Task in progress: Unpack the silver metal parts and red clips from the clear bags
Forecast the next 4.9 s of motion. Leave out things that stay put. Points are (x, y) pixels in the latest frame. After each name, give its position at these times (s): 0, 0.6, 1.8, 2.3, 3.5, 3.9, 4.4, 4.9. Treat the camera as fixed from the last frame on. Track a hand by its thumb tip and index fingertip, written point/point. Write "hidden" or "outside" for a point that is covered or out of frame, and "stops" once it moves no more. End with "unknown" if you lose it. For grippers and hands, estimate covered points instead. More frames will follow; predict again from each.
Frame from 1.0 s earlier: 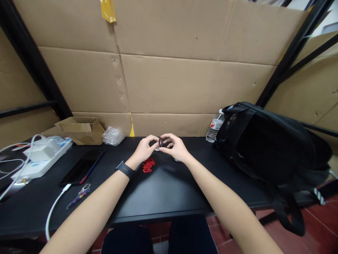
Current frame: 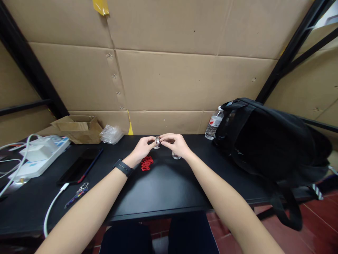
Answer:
round silver metal disc: (158, 141) (158, 142) (166, 146) (165, 146) (165, 147) (166, 147) (164, 144) (160, 141)
small clear plastic bag: hidden hidden (113, 131) (110, 134) (152, 138) stops
left hand: (161, 142)/(161, 143) (159, 139)/(161, 144) (116, 131)/(112, 128) (105, 130)/(105, 130) (152, 146)/(158, 146) (154, 145)/(154, 149) (155, 142)/(155, 145) (157, 139)/(158, 140)
right hand: (161, 143)/(160, 142) (162, 142)/(161, 143) (170, 143)/(170, 144) (167, 146)/(166, 143) (168, 146)/(164, 139) (170, 145)/(167, 144) (167, 142)/(166, 144) (161, 139)/(161, 137)

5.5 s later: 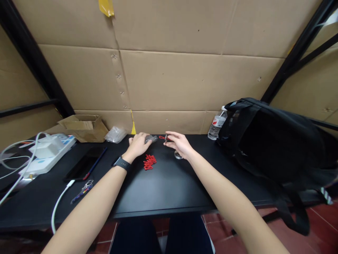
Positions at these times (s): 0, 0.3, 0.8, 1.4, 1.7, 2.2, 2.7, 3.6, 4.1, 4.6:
round silver metal disc: (166, 139) (169, 137) (165, 150) (163, 151) (162, 149) hidden hidden hidden hidden hidden
round silver metal disc: (167, 139) (170, 137) (167, 149) (164, 150) (164, 148) hidden hidden hidden hidden hidden
small clear plastic bag: (151, 138) (155, 142) (156, 143) (157, 144) (157, 144) (161, 148) (165, 147) (162, 145) (161, 147) (163, 147)
left hand: (152, 140)/(151, 136) (158, 150)/(160, 148) (157, 156)/(162, 154) (157, 160)/(162, 157) (156, 159)/(164, 158) (155, 156)/(165, 160) (158, 151)/(162, 146) (159, 145)/(158, 146) (157, 146)/(158, 141) (160, 148)/(160, 148)
right hand: (168, 136)/(166, 133) (167, 138)/(168, 131) (166, 154)/(164, 146) (163, 155)/(163, 151) (165, 152)/(162, 146) (165, 145)/(166, 140) (176, 147)/(167, 144) (169, 145)/(167, 147) (169, 146)/(166, 144) (167, 151)/(165, 149)

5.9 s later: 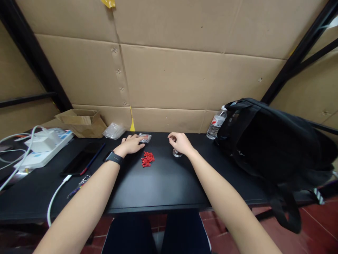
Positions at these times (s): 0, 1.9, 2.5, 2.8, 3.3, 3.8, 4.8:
small clear plastic bag: (145, 138) (135, 134) stops
small clear plastic bag: hidden hidden (149, 136) (164, 141) (162, 138) stops
round silver metal disc: hidden hidden hidden hidden (176, 151) (176, 150) (166, 141)
right hand: (171, 140)/(168, 139) (172, 142)/(169, 142) (172, 143)/(169, 143) (172, 157)/(168, 147) (176, 158)/(174, 150) (176, 157)/(174, 149) (165, 150)/(163, 140)

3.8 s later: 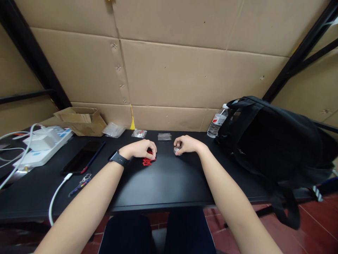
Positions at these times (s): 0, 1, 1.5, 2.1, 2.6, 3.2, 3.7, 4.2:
round silver metal disc: (177, 149) (167, 140) (163, 137) (162, 137) (162, 137) (162, 138) (164, 138) (166, 144)
small red clip: hidden (157, 140) (159, 138) (160, 138) (160, 138) (161, 139) (164, 139) (165, 142)
left hand: (154, 159)/(154, 159) (158, 141)/(157, 141) (160, 137)/(159, 137) (162, 138)/(162, 139) (161, 138)/(161, 139) (161, 139)/(161, 140) (161, 136)/(164, 135) (164, 143)/(165, 142)
right hand: (177, 156)/(175, 148) (166, 149)/(165, 138) (161, 146)/(162, 133) (160, 145)/(161, 133) (160, 146)/(162, 135) (164, 140)/(164, 141) (166, 141)/(167, 144) (166, 142)/(167, 144)

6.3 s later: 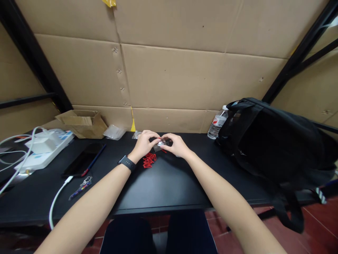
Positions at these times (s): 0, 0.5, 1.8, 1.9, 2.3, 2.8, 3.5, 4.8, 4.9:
round silver metal disc: (161, 143) (161, 139) (170, 146) stops
round silver metal disc: hidden hidden (178, 151) (178, 151) (178, 150) (167, 137) (163, 137) stops
small red clip: (161, 140) (163, 137) (170, 143) (170, 143) (170, 143) hidden hidden hidden hidden
small red clip: (164, 152) (164, 152) (166, 152) (166, 152) (167, 157) (165, 139) (161, 137) hidden hidden
left hand: (160, 139)/(160, 139) (157, 136)/(159, 133) (162, 153)/(166, 152) (163, 154)/(165, 154) (164, 156)/(166, 157) (165, 140)/(164, 141) stops
right hand: (162, 146)/(161, 139) (164, 144)/(164, 138) (178, 158)/(176, 149) (179, 158)/(177, 150) (180, 156)/(177, 148) (168, 144)/(167, 133) (164, 144)/(164, 133) stops

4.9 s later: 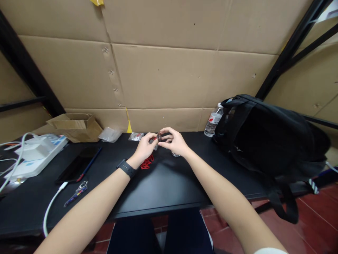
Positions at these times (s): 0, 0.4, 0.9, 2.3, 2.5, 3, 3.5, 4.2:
round silver metal disc: (167, 145) (167, 145) (167, 145) (167, 145) (167, 145) (166, 145) (164, 134) (162, 137)
round silver metal disc: (160, 138) (159, 137) (159, 138) (163, 142) (162, 146) (159, 144) (159, 140) (159, 138)
right hand: (160, 145)/(161, 133) (159, 144)/(161, 135) (160, 139)/(162, 140) (164, 140)/(165, 142) (162, 142)/(163, 144) (168, 142)/(164, 144) (167, 138)/(163, 131) (160, 141)/(160, 136)

